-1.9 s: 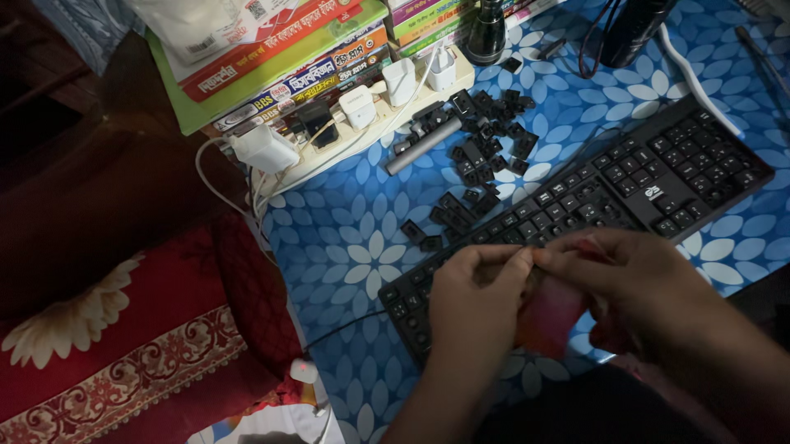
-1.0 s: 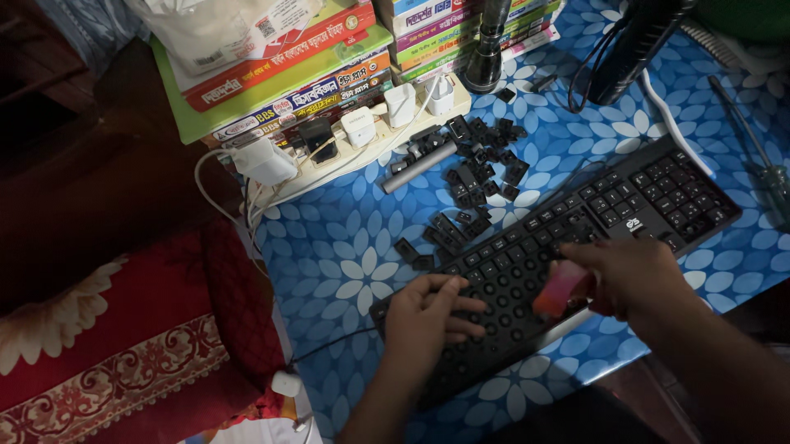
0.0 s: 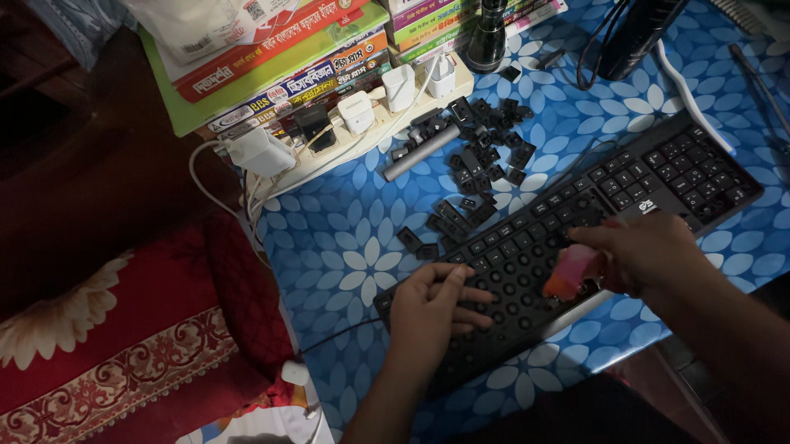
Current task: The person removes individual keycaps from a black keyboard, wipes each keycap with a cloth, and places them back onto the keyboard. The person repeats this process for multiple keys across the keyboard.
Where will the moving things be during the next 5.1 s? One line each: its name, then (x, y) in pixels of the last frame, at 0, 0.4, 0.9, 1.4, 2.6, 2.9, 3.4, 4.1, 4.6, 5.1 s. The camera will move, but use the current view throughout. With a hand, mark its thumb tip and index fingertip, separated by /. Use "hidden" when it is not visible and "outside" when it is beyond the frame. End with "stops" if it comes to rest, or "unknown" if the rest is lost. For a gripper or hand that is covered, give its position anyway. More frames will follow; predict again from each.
pink and orange cloth: (573, 271) (568, 255) (544, 220) (527, 291) (519, 274) (535, 274) (544, 253) (546, 260) (553, 257) (581, 265)
left hand: (459, 268)/(471, 273) (458, 271)/(469, 274) (463, 272)/(474, 274) (492, 242)/(499, 228) (491, 244)/(505, 238) (496, 254)/(505, 238) (506, 244)/(526, 235) (513, 247)/(508, 240) (508, 231)/(505, 225) (540, 247)/(529, 231)
right hand: (577, 233)/(589, 250) (575, 216)/(580, 226) (508, 186)/(517, 163) (494, 264)/(507, 240) (518, 248)/(518, 225) (537, 248)/(535, 236) (552, 231)/(540, 217) (554, 244)/(541, 226) (542, 234)/(533, 227) (578, 261)/(573, 259)

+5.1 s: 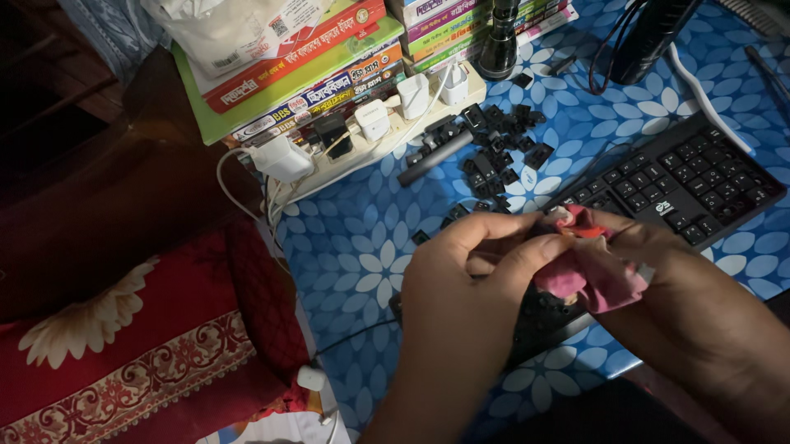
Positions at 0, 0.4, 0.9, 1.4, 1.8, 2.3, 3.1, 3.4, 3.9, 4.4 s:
pink and orange cloth: (589, 265) (580, 280) (552, 269) (565, 327) (572, 308) (588, 297) (592, 294) (564, 237) (546, 239) (594, 312)
black keycap: hidden (549, 247) (514, 243) (534, 273) (557, 264) (564, 242) (562, 243) hidden hidden hidden
left hand: (546, 247)/(536, 232) (539, 267)/(540, 233) (514, 258)/(501, 246) (529, 279)/(525, 262) (544, 275)/(532, 249) (515, 284)/(516, 268) (516, 284)/(516, 270) (488, 281)/(485, 270) (477, 275)/(479, 271) (523, 263)/(518, 235)
right hand: (586, 261)/(582, 260) (566, 240)/(557, 244) (553, 246)/(530, 257) (559, 278)/(556, 288) (579, 267)/(569, 270) (580, 249)/(581, 252) (575, 240)/(582, 254) (533, 187)/(536, 178) (506, 187)/(514, 187) (552, 240)/(559, 278)

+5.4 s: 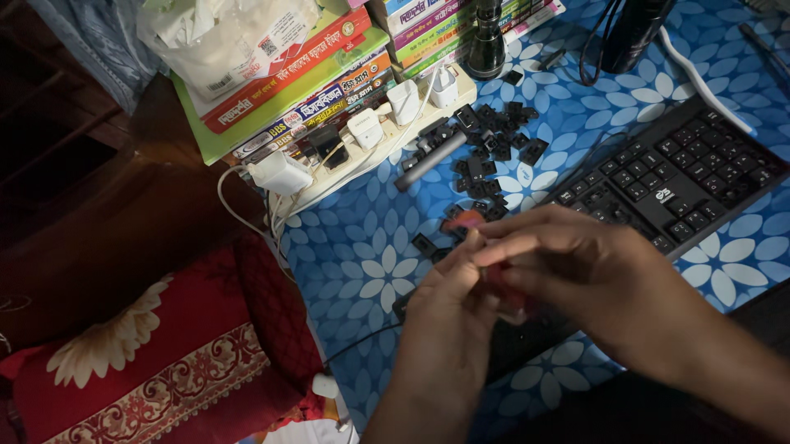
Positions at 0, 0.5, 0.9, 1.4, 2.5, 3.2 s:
pink and orange cloth: (500, 269) (554, 313) (544, 295) (573, 278) (570, 316) (568, 322)
black keycap: hidden hidden hidden (506, 255) (539, 249) (522, 249)
left hand: (475, 249)/(496, 230) (506, 254)/(531, 260) (502, 257)/(530, 253) (486, 245)/(510, 250) (529, 266)/(529, 237) (524, 263)/(506, 244)
right hand: (515, 266)/(488, 249) (536, 260)/(527, 253) (526, 264)/(504, 243) (583, 251)/(550, 236) (561, 259)/(527, 248) (558, 243)/(531, 253)

